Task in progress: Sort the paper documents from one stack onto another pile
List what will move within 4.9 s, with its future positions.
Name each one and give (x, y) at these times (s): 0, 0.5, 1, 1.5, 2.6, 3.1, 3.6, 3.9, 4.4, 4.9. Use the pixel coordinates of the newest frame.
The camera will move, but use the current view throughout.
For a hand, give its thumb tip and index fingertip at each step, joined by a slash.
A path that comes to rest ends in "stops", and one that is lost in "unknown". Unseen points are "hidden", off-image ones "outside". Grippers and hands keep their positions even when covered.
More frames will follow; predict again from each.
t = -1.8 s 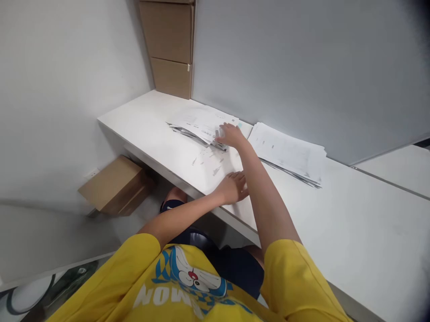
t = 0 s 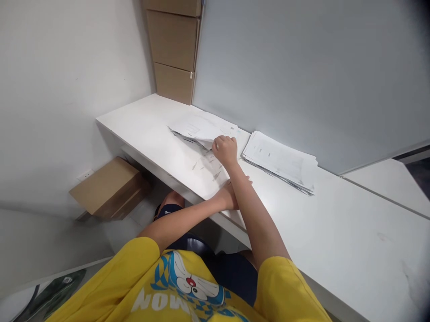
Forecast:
white printed document with logo and oval stamp: (204, 129) (208, 164) (222, 210) (229, 224) (244, 243) (264, 237) (263, 234) (268, 234) (276, 239) (267, 230)
small cream stapler: hidden hidden (248, 182) (248, 182) (248, 182) (248, 182) (248, 182) (248, 182) (246, 178) (243, 175)
left hand: (248, 200)/(252, 181) (252, 207)/(257, 196) (168, 186)/(182, 189) (194, 199)/(192, 203) (212, 203)/(204, 206) (222, 200)/(220, 197) (224, 199)/(224, 186) (226, 201)/(226, 187) (241, 195)/(253, 186) (229, 191)/(250, 187)
right hand: (217, 142)/(213, 146) (240, 192)/(231, 182) (267, 264)/(256, 252) (266, 259)/(274, 246) (282, 276)/(277, 259) (309, 261)/(309, 247) (310, 258)/(322, 248) (315, 258)/(322, 246) (326, 260)/(334, 248) (319, 256)/(325, 245)

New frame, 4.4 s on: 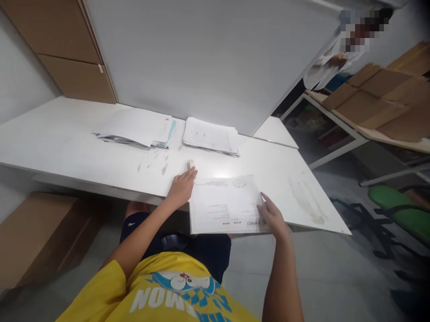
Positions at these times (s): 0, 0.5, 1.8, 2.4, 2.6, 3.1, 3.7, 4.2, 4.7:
white printed document with logo and oval stamp: (226, 205) (219, 201) (210, 139) stops
white invoice sheets with QR code and round seal: (136, 126) (136, 126) (136, 126) (136, 126) (136, 126) (135, 124) (141, 157) (137, 151) (140, 159)
left hand: (191, 183)/(198, 171) (181, 183)/(197, 173) (186, 188)/(197, 176) (189, 187)/(197, 174) (183, 180)/(193, 168) (150, 138)/(150, 139) (153, 183)/(152, 185) (103, 163)/(106, 157) (97, 192)/(95, 185)
right hand: (257, 203)/(259, 192) (254, 202)/(255, 193) (232, 145)/(241, 138) (213, 159)/(213, 156) (219, 161)/(218, 159) (221, 162)/(218, 162) (222, 161)/(219, 162) (224, 163)/(221, 163) (224, 164)/(222, 163)

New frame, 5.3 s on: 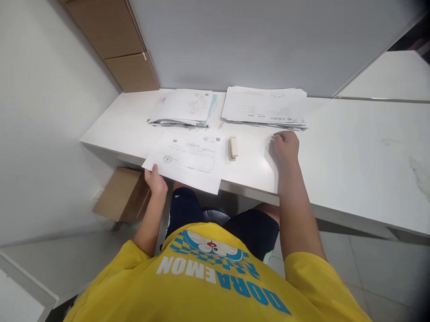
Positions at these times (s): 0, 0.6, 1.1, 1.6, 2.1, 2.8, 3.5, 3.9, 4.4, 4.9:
white invoice sheets with QR code and round seal: (187, 159) (187, 151) (189, 150) (192, 157) (193, 162) (196, 183) (217, 197) (257, 190) (277, 180) (281, 180)
left hand: (155, 162)/(152, 158) (155, 164)/(146, 165) (164, 158)/(164, 160) (168, 169)/(168, 172) (168, 175)/(166, 183) (172, 202)/(168, 202) (184, 192)/(182, 193) (211, 176)/(210, 181) (215, 174)/(212, 174) (231, 154)/(241, 144)

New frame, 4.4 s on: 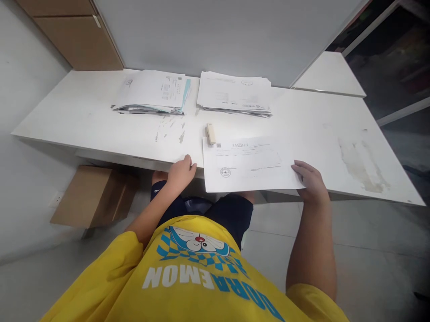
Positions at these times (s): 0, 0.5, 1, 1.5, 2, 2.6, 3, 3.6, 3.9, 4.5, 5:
white invoice sheets with QR code and round seal: (249, 165) (252, 163) (250, 159) (268, 129) (234, 69) (230, 90) (233, 92) stops
white printed sheets with text block, QR code and seal: (150, 90) (150, 90) (150, 90) (150, 90) (150, 90) (150, 90) (150, 90) (139, 90) (143, 89) stops
small cream stapler: (210, 134) (211, 134) (207, 128) stops
left hand: (193, 164)/(191, 165) (208, 143)/(217, 133) (201, 143)/(215, 134) (199, 145)/(211, 133) (199, 144)/(211, 134) (201, 144)/(210, 131) (200, 136)/(198, 116) (165, 103)/(158, 94) (169, 106)/(162, 95) (167, 108)/(165, 96) (159, 110)/(163, 96)
right hand: (289, 165)/(290, 163) (290, 163)/(291, 159) (291, 162)/(292, 159) (314, 117)/(311, 117) (273, 85)/(274, 81) (260, 101)/(262, 97) (279, 122)/(278, 116) (264, 128)/(259, 125) (262, 129)/(258, 127) stops

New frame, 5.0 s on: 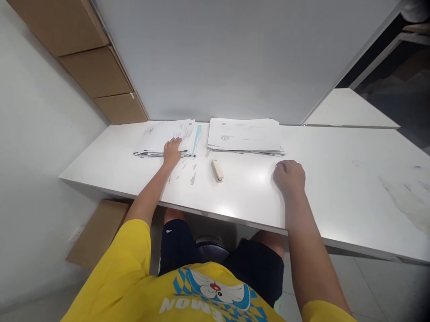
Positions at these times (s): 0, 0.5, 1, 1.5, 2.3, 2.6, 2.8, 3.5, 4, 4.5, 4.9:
white printed sheets with text block, QR code and seal: (165, 136) (166, 172) (172, 207) (174, 207) (184, 205) (188, 201) (198, 200) (225, 199) (253, 209) (263, 205) (264, 205)
left hand: (177, 151)/(180, 139) (175, 191)/(181, 178) (196, 222)/(208, 213) (201, 235)/(209, 220) (184, 223)/(180, 200) (156, 181)/(153, 170) (163, 173)/(162, 168) (178, 179)/(175, 175) (213, 187)/(216, 177) (216, 180)/(224, 172) (217, 182)/(225, 171)
right hand: (280, 167)/(276, 167) (280, 167)/(276, 167) (209, 226)/(209, 233) (207, 220)/(204, 215) (213, 230)/(208, 223) (234, 218)/(226, 211) (242, 208)/(243, 194) (277, 211)/(277, 208) (300, 202)/(296, 191) (311, 198)/(306, 188) (309, 203)/(309, 192)

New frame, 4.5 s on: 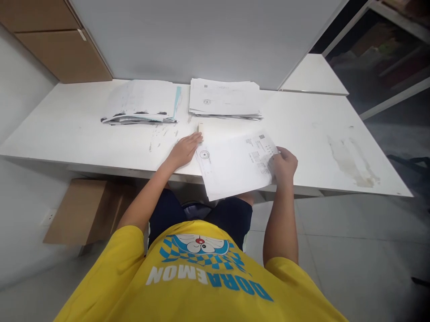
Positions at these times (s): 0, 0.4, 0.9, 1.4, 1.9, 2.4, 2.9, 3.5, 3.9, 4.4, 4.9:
white printed sheets with text block, QR code and seal: (238, 165) (239, 165) (233, 168) (246, 171) (236, 95) (220, 102) (224, 102) stops
plain white paper sheets: (141, 98) (141, 98) (141, 98) (141, 98) (141, 98) (141, 98) (141, 98) (141, 98) (141, 102) (139, 102) (136, 106)
left hand: (196, 146)/(204, 138) (197, 148)/(205, 137) (197, 148)/(204, 141) (197, 147)/(205, 142) (201, 145)/(202, 130) (204, 148)/(205, 136) (201, 146)/(204, 136) (189, 136)/(195, 132) (156, 121)/(151, 108) (151, 120)/(156, 114) (146, 118)/(149, 118)
right hand: (275, 156)/(272, 149) (273, 160)/(274, 151) (268, 164)/(268, 158) (282, 170)/(287, 165) (267, 112)/(271, 103) (241, 113)/(244, 105) (239, 120)/(241, 123) (237, 138)/(241, 129) (239, 155)/(244, 149) stops

